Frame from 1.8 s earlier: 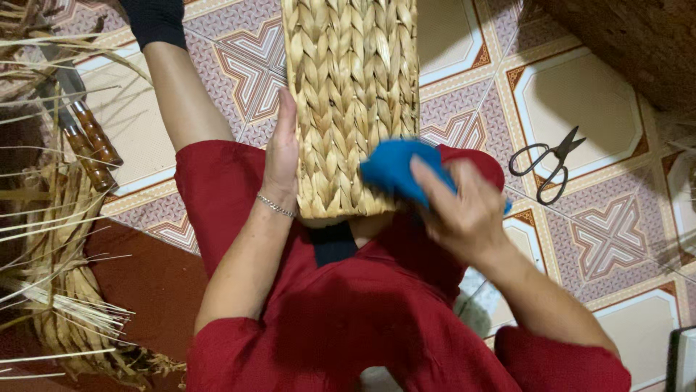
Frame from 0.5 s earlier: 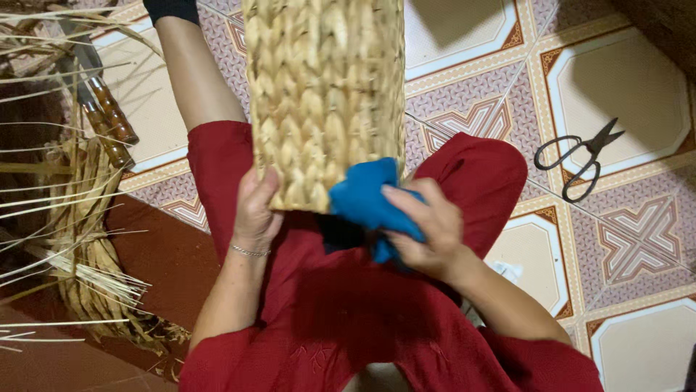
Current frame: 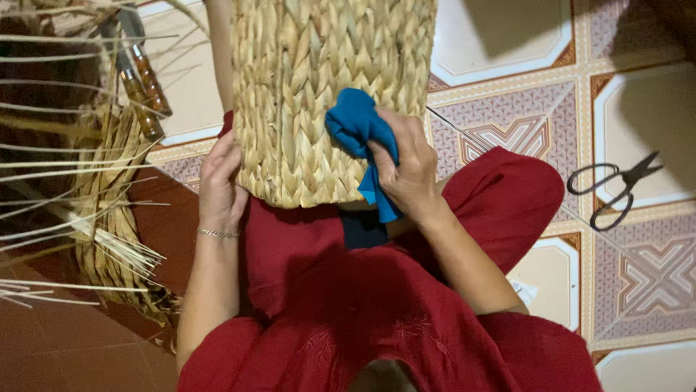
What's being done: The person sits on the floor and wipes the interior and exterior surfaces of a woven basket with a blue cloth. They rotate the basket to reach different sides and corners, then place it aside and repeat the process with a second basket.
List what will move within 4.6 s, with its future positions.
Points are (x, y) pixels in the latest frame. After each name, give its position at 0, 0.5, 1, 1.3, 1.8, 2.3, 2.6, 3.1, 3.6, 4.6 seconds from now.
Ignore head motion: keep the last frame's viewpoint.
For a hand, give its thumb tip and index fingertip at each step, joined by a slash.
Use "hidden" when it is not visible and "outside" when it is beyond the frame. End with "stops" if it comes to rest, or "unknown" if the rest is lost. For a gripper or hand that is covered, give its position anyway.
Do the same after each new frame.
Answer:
woven rectangular basket: (329, 96) (334, 92) (332, 97) (331, 89) (348, 61) (421, 54) (431, 28) outside outside (540, 33)
blue cloth: (359, 131) (361, 71) (421, 103) (431, 153) (454, 169) (561, 145) (510, 10) (434, 48) (410, 79) outside
left hand: (240, 147)/(244, 127) (235, 131)/(253, 126) (234, 129)/(253, 124) (220, 143)/(243, 117) (272, 125)/(292, 73) outside (364, 32)/(394, 16) (354, 42)/(404, 27) outside (401, 30)/outside
right hand: (374, 146)/(384, 114) (387, 85)/(389, 49) (429, 111)/(443, 89) (441, 133)/(440, 123) (467, 134)/(447, 116) (557, 153)/(572, 132) (502, 79)/(564, 23) (464, 76)/(473, 32) (443, 119)/(428, 74) outside

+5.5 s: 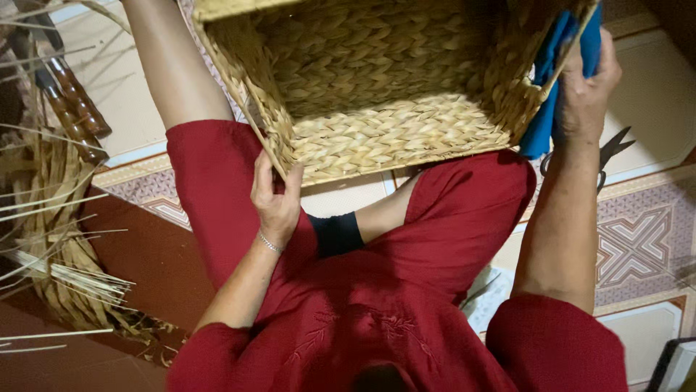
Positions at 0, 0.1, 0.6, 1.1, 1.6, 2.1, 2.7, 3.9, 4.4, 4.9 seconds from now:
woven rectangular basket: (391, 76) (393, 80) (383, 83) (403, 89) (418, 79) (422, 83) (417, 87) (429, 76) (422, 70) (419, 63)
blue cloth: (557, 76) (562, 78) (567, 78) (510, 110) (392, 143) (487, 86) (459, 92) (402, 116) (468, 35) (326, 109)
left hand: (297, 166)/(275, 143) (305, 173)/(280, 150) (188, 90)/(156, 25) (280, 47)/(292, 32) (331, 89)/(326, 54) (348, 116)/(339, 59) (341, 111)/(333, 55) (337, 100)/(330, 50) (313, 88)/(307, 39) (271, 72)/(281, 52)
right hand: (572, 45)/(569, 37) (601, 50)/(579, 41) (542, 80)/(572, 40) (511, 144)/(537, 113) (398, 170)/(394, 145) (485, 100)/(494, 87) (475, 102)/(485, 92) (390, 142)/(394, 132) (461, 1)/outside (355, 129)/(331, 104)

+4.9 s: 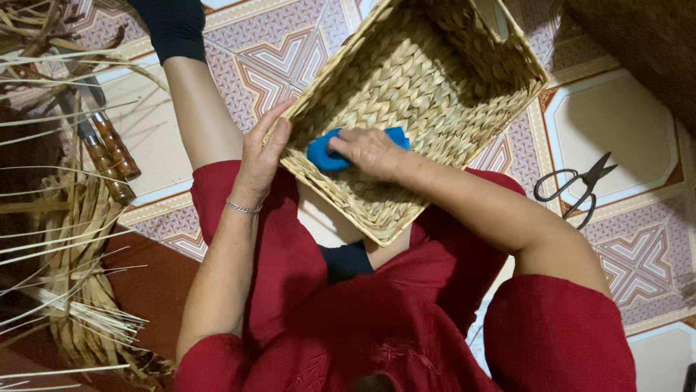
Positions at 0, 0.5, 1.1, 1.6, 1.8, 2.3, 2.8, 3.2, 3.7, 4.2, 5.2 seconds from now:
woven rectangular basket: (413, 109) (412, 110) (410, 104) (412, 100) (412, 97) (412, 102) (398, 96) (398, 82) (309, 99) (290, 88) (278, 134)
blue cloth: (332, 150) (389, 71) (411, 58) (338, 162) (368, 136) (361, 123) (427, 31) (346, 149) (331, 79) (343, 83) (361, 217)
left hand: (285, 120)/(293, 104) (289, 128)/(301, 114) (285, 120)/(300, 109) (280, 114)/(301, 106) (286, 118)/(294, 105) (283, 116)/(278, 97) (327, 192)/(330, 184) (319, 168)/(331, 158) (231, 231)/(173, 123) (229, 118)/(127, 90) (297, 230)/(268, 180)
right hand: (358, 167)/(336, 145) (396, 100)/(398, 57) (402, 76)/(412, 50) (345, 171)/(339, 151) (372, 138)/(364, 117) (380, 141)/(367, 123) (426, 65)/(428, 30) (352, 161)/(346, 138) (323, 91)/(315, 53) (351, 119)/(345, 87) (320, 187)/(311, 159)

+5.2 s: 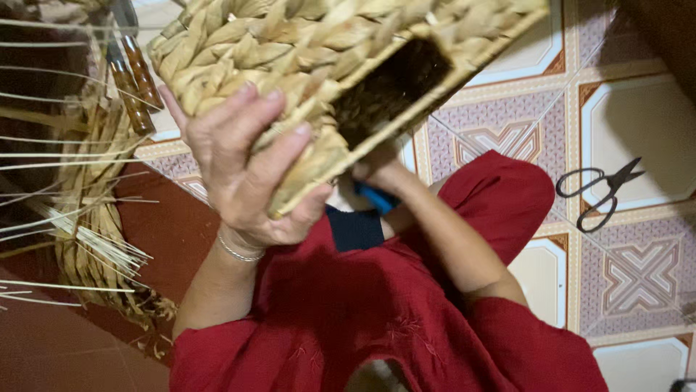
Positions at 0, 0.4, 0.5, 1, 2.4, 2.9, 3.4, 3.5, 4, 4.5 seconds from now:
woven rectangular basket: (337, 76) (340, 86) (335, 85) (321, 65) (404, 26) (400, 27) (397, 27) (411, 22) (379, 71) (382, 76)
blue cloth: (375, 196) (393, 160) (390, 163) (420, 145) outside (422, 93) (452, 61) (457, 67) (404, 154) (496, 108)
left hand: (331, 185)/(310, 129) (341, 192)/(323, 140) (335, 189)/(316, 135) (319, 169)/(299, 104) unknown
right hand: (339, 159)/(334, 130) (336, 139)/(340, 119) (328, 156)/(332, 137) (362, 115)/(370, 92) (525, 8)/outside (425, 108)/(428, 71) (452, 74)/(469, 43) (455, 77)/(473, 48) (403, 148)/(403, 129) (450, 78)/(468, 55)

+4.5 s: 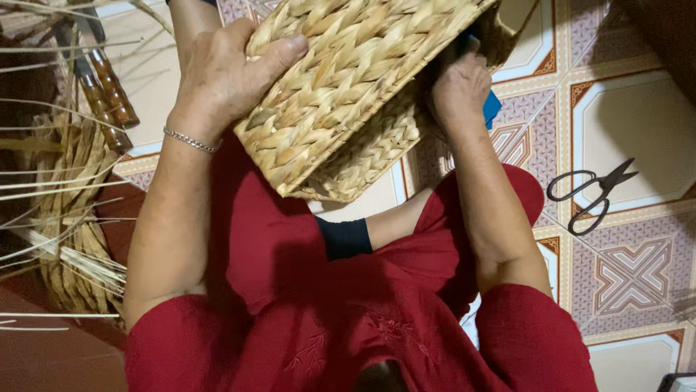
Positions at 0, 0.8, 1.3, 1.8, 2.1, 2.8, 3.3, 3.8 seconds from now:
blue cloth: (487, 103) (481, 107) (338, 158) (449, 67) (391, 174) (428, 150) (397, 174) (382, 177)
left hand: (298, 43)/(266, 40) (281, 53)/(249, 46) (294, 55)/(251, 43) (281, 61)/(242, 44) (290, 74)/(248, 54) (290, 49)/(253, 22) (277, 69)/(235, 30) (288, 59)/(243, 27)
right hand: (439, 73)/(458, 48) (437, 74)/(443, 63) (340, 180)/(349, 177) (423, 98)/(434, 76) (351, 175)/(356, 165) (379, 112)/(399, 81) (388, 124)/(412, 92) (333, 150)/(331, 115)

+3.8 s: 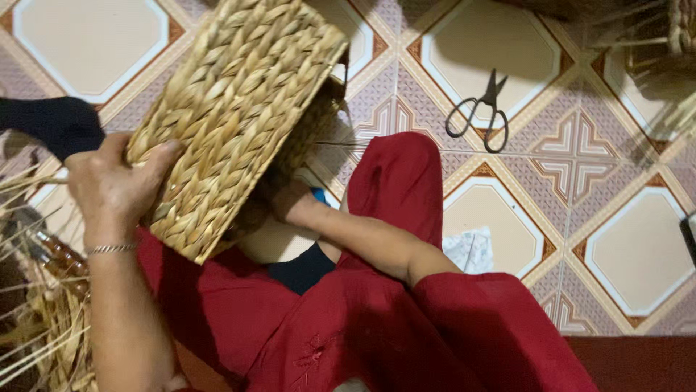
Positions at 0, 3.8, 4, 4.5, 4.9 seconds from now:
woven rectangular basket: (241, 125) (204, 151) (207, 150) (215, 145) (214, 147)
blue cloth: (318, 196) (308, 90) (307, 125) (328, 99) (323, 156)
left hand: (173, 149)/(131, 147) (59, 130)/(71, 126) (74, 118)/(80, 117) (83, 101)/(86, 105) unknown
right hand: (265, 198)/(245, 172) (328, 117)/(304, 91) (321, 146)/(309, 127) (337, 124)/(328, 102) (329, 179)/(325, 159)

